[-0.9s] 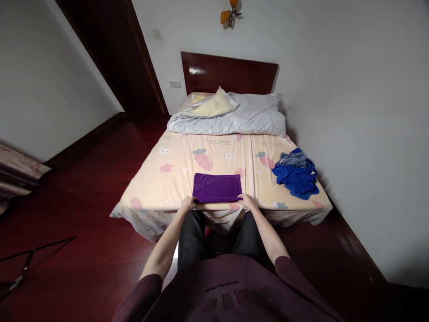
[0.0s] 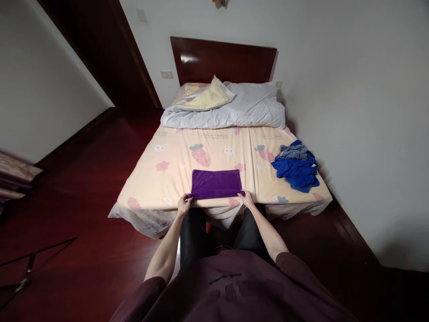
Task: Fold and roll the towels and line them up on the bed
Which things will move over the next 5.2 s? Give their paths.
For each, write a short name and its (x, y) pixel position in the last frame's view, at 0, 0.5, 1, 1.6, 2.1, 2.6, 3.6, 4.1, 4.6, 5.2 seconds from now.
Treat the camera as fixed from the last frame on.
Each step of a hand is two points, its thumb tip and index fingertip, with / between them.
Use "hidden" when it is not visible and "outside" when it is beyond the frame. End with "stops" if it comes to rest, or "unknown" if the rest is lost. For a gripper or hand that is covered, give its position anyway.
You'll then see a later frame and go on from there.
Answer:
left hand: (193, 196)/(192, 196) (191, 198)/(191, 198) (190, 197)/(190, 198) (190, 197)/(190, 197) (200, 202)/(203, 194) (203, 201)/(207, 192) (192, 204)/(196, 198) (193, 197)/(193, 199) (192, 195)/(191, 200) (194, 199)/(191, 190)

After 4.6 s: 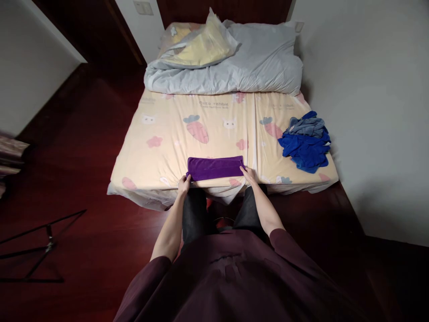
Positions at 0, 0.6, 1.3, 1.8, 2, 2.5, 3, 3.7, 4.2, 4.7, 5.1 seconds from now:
purple towel: (215, 168) (216, 168) (216, 166) (215, 171) (217, 169) (216, 169) (217, 169) (213, 169) (216, 167) (196, 153) (135, 136)
left hand: (190, 175)/(190, 180) (192, 179)/(189, 171) (195, 176)/(200, 169) (193, 177)/(193, 175) (193, 174)/(191, 175) (189, 169)/(191, 172) (190, 166)/(190, 170) (211, 178)/(211, 178) (197, 162)/(195, 164) (189, 137)/(187, 133) (118, 117)/(118, 111)
right hand: (241, 166)/(242, 173) (242, 171)/(241, 165) (239, 169)/(234, 165) (240, 171)/(240, 168) (239, 169)/(241, 167) (242, 164)/(242, 170) (240, 165)/(243, 169) (234, 166)/(230, 164) (227, 170)/(231, 162) unknown

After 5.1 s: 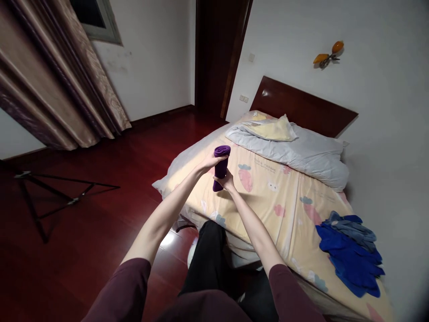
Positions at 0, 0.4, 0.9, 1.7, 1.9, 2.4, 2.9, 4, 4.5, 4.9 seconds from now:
purple towel: (221, 168) (211, 172) (212, 172) (212, 171) (211, 171) (210, 167) (204, 170) stops
grey-blue towel: (353, 231) (353, 231) (353, 231) (353, 231) (353, 231) (353, 231) (353, 231) (351, 229) (320, 224) (282, 244)
left hand: (228, 158)/(227, 153) (218, 161)/(217, 156) (216, 165)/(216, 159) (215, 166)/(214, 159) (215, 165)/(214, 158) (211, 173)/(200, 154) (215, 216)/(215, 207) unknown
right hand: (215, 177)/(220, 171) (206, 177)/(211, 171) (205, 177)/(213, 171) (206, 177)/(212, 171) (205, 177)/(212, 171) (207, 182)/(223, 171) (223, 210)/(230, 201) (352, 238)/(350, 236) (311, 240)/(307, 237) (257, 284)/(255, 284)

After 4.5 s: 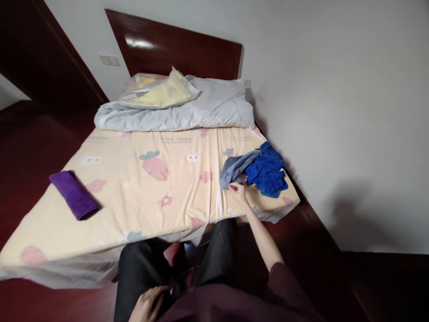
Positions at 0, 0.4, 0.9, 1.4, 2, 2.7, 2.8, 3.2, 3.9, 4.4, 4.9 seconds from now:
grey-blue towel: (236, 167) (206, 212) (197, 226) (188, 240) (162, 267) (154, 279) (153, 281) (105, 319) outside outside (101, 311)
left hand: (164, 295)/(173, 290) (181, 278)/(184, 262) (175, 269)/(179, 257) (158, 278)/(168, 261) (172, 304)/(174, 299) (108, 316)/(125, 287) outside/(107, 295) outside outside unknown
right hand: (230, 186)/(228, 186) (190, 265)/(195, 262) (182, 271)/(178, 267) (193, 263)/(186, 261) (169, 287)/(173, 296) (168, 293)/(185, 304) (168, 296)/(186, 305) (190, 301)/(187, 302) (224, 252)/(217, 246) (233, 242)/(237, 236) (239, 233)/(248, 231)

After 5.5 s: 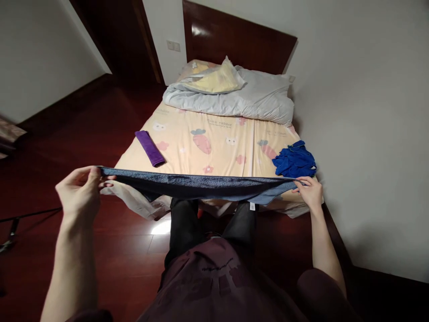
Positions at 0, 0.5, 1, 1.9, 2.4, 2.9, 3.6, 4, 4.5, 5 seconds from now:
grey-blue towel: (208, 187) (209, 202) (220, 168) (219, 169) (217, 172) stops
left hand: (105, 164)/(102, 169) (109, 178)/(110, 176) (152, 128)/(151, 132) (169, 173)/(168, 176) (165, 182)/(165, 188) (198, 171)/(200, 165) (202, 177)/(204, 168) (202, 176)/(204, 168) (188, 156)/(193, 155) (184, 149)/(184, 149)
right hand: (292, 181)/(295, 182) (304, 195)/(302, 195) (292, 147)/(293, 150) (264, 190)/(261, 190) (267, 194)/(264, 195) (215, 174)/(213, 164) (220, 174)/(217, 168) (253, 175)/(253, 170) stops

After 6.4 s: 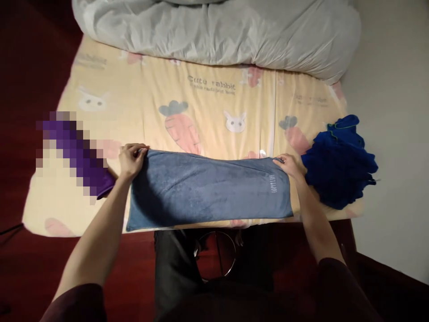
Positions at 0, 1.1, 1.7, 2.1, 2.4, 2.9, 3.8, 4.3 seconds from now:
left hand: (146, 150)/(147, 149) (178, 162)/(172, 149) (163, 152)/(155, 141) (158, 214)/(152, 198) (152, 227)/(142, 213) (172, 269)/(166, 252) (226, 242)/(226, 234) (226, 230)/(229, 229)
right hand: (272, 159)/(275, 161) (241, 165)/(243, 154) (272, 158)/(276, 149) (268, 196)/(271, 184) (279, 208)/(283, 197) (272, 230)/(278, 218) (254, 250)/(263, 235) (253, 251)/(262, 235)

